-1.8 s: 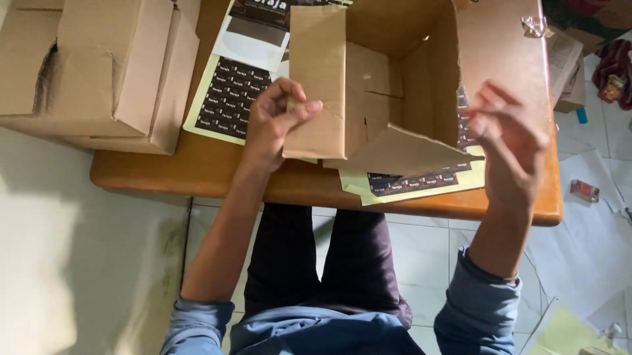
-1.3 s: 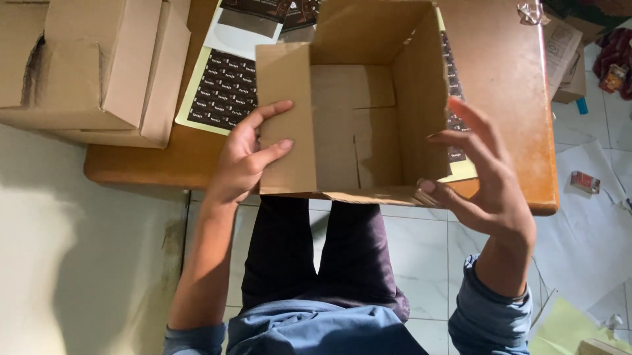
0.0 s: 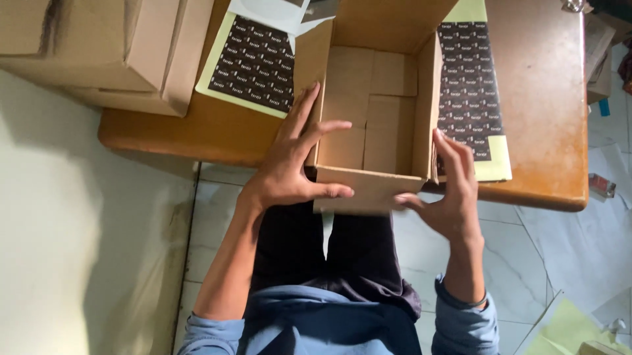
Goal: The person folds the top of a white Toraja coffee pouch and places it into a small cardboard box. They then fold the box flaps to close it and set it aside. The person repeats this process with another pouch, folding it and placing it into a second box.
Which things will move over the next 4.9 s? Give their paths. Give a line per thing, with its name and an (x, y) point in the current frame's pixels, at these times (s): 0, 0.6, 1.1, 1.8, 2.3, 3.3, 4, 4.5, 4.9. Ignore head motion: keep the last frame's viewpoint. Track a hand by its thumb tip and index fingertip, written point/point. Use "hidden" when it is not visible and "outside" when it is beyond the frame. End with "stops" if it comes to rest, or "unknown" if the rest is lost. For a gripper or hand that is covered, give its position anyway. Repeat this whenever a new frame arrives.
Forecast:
white Toraja coffee pouch with dark label: (269, 8) (269, 8) (269, 8) (269, 8) outside outside outside outside outside
left hand: (350, 195)/(348, 126) (336, 76)/(323, 86) (322, 70)/(345, 14) outside/(338, 12) (303, 9)/outside outside outside outside (358, 44)/(366, 27)
right hand: (394, 199)/(437, 132) (435, 108)/(436, 56) (417, 87)/(420, 25) (409, 27)/(413, 31) (424, 110)/(424, 54) (376, 28)/(376, 1) outside outside (422, 77)/(416, 54)

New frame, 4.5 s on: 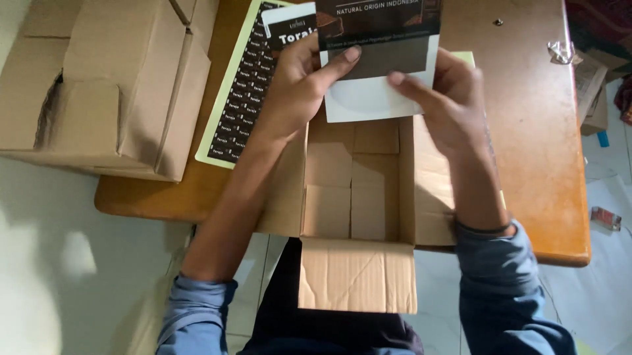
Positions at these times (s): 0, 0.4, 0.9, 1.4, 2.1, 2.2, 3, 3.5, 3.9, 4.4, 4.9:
small open cardboard box: (357, 182) (357, 182) (357, 182) (357, 182) (311, 134) (412, 147) stops
white Toraja coffee pouch with dark label: (378, 30) (374, 103) (372, 183) (416, 187) (377, 177) (381, 175) (381, 166) (358, 167) (357, 167) (356, 180) (355, 185)
left hand: (358, 53)/(362, 39) (341, 170)/(352, 132) (358, 243)/(337, 206) (335, 291)/(339, 239) (365, 261)/(368, 218) (362, 264)/(351, 179) (312, 172)/(331, 137) (361, 236)/(346, 226) (355, 231)/(333, 232) (363, 229)/(352, 223) (332, 213)/(317, 241)
right hand: (391, 79)/(392, 58) (410, 177)/(402, 150) (371, 221)/(385, 221) (445, 238)/(442, 250) (405, 224)/(402, 230) (408, 214)/(400, 216) (406, 200)/(414, 231) (359, 216)/(377, 199) (370, 211)/(381, 204) (353, 216)/(364, 219) (364, 215)/(368, 222)

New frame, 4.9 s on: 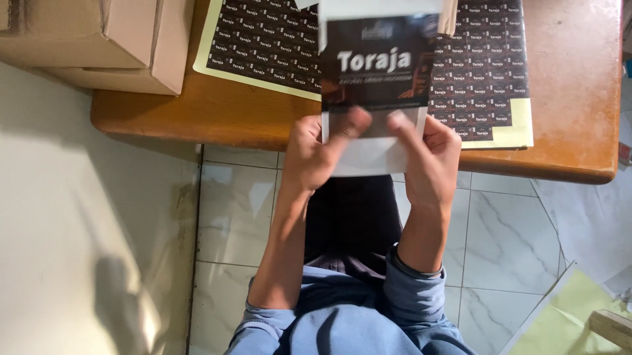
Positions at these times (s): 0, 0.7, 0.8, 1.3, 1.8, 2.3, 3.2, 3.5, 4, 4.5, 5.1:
white Toraja coffee pouch with dark label: (376, 77) (383, 81) (394, 87) (401, 82) (375, 56) (389, 47) (390, 39) (391, 35) (394, 31) (389, 45) (384, 52)
left hand: (351, 111)/(334, 145) (361, 115)/(343, 153) (370, 120)/(350, 155) (362, 125)/(350, 149) (332, 99)/(333, 139) (364, 118)/(337, 155) (367, 130)/(357, 137) (378, 133)/(365, 127) (361, 118)/(357, 135) (356, 117)/(339, 136) (326, 100)/(333, 135)
right hand: (384, 116)/(388, 126) (402, 121)/(401, 129) (383, 120)/(392, 124) (433, 110)/(408, 126) (390, 127)/(395, 136) (407, 115)/(400, 125) (373, 130)/(385, 129) (382, 125)/(387, 131) (414, 106)/(392, 117) (386, 121)/(395, 110) (378, 125)/(388, 111)

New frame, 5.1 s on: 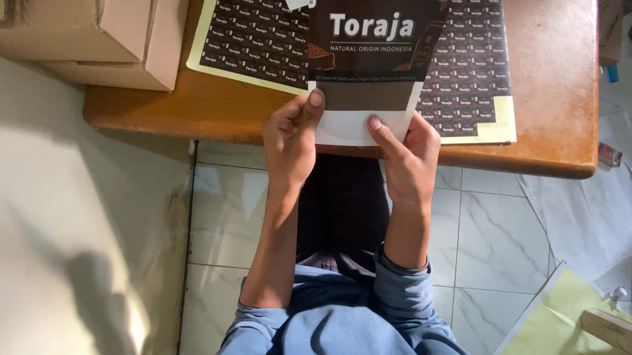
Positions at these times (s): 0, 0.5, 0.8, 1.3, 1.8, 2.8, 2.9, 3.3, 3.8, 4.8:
white Toraja coffee pouch with dark label: (370, 47) (379, 58) (375, 65) (376, 62) (370, 71) (377, 43) (366, 31) (380, 21) (401, 40) (388, 33)
left hand: (316, 93)/(323, 128) (328, 98)/(325, 134) (364, 117)/(342, 141) (357, 118)/(349, 136) (349, 115)/(350, 135) (367, 125)/(345, 136) (371, 116)/(352, 123) (379, 123)/(363, 125) (356, 113)/(343, 140) (380, 123)/(362, 115)
right hand: (366, 117)/(375, 105) (373, 116)/(379, 111) (371, 122)/(379, 119) (380, 115)/(387, 110) (388, 113)/(385, 119) (412, 110)/(385, 126) (380, 110)/(373, 122) (386, 110)/(380, 115) (374, 117)/(385, 103) (382, 116)/(396, 102)

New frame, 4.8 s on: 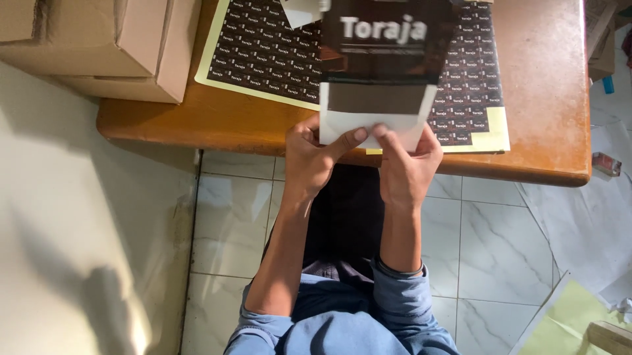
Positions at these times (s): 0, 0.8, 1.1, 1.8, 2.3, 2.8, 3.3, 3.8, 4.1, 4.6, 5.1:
white Toraja coffee pouch with dark label: (382, 49) (369, 62) (374, 56) (359, 67) (364, 79) (369, 95) (375, 94) (384, 91) (378, 83) (374, 89) (371, 88)
left hand: (375, 131)/(359, 125) (368, 136)/(352, 112) (377, 145)/(358, 117) (367, 129)/(357, 119) (362, 127)/(357, 121) (363, 144)/(356, 139) (354, 131)/(347, 132) (342, 126)/(335, 135) (321, 111)/(333, 135) (351, 122)/(344, 139) (357, 130)/(348, 149)
right hand: (378, 126)/(391, 112) (366, 140)/(390, 110) (373, 135)/(399, 109) (380, 132)/(389, 119) (363, 134)/(373, 129) (357, 143)/(372, 144) (360, 134)/(375, 138) (373, 133)/(388, 138) (404, 127)/(401, 141) (371, 129)/(382, 136) (375, 123)/(381, 138)

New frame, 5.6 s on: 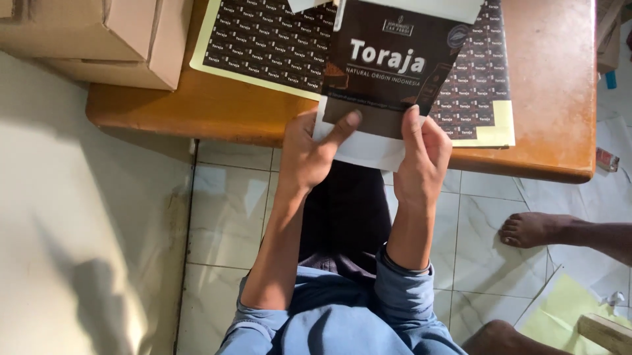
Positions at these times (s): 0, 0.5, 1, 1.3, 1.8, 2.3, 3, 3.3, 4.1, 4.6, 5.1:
white Toraja coffee pouch with dark label: (385, 74) (382, 60) (388, 61) (384, 72) (377, 82) (375, 99) (367, 108) (370, 110) (369, 129) (367, 139) (371, 145)
left hand: (360, 121)/(353, 136) (352, 105)/(356, 115) (352, 111)/(350, 120) (376, 123)/(362, 135) (370, 118)/(362, 115) (375, 133)/(364, 123) (364, 126)/(357, 122) (369, 128)/(359, 132) (363, 118)/(336, 147) (366, 121)/(355, 133) (381, 127)/(374, 125)
right hand: (406, 115)/(393, 133) (410, 114)/(398, 127) (389, 119)/(388, 124) (379, 118)/(387, 118) (383, 122)/(384, 124) (374, 127)/(385, 115) (366, 129)/(378, 124) (381, 123)/(388, 124) (371, 127)/(384, 127) (369, 131)/(380, 129) (384, 119)/(390, 116)

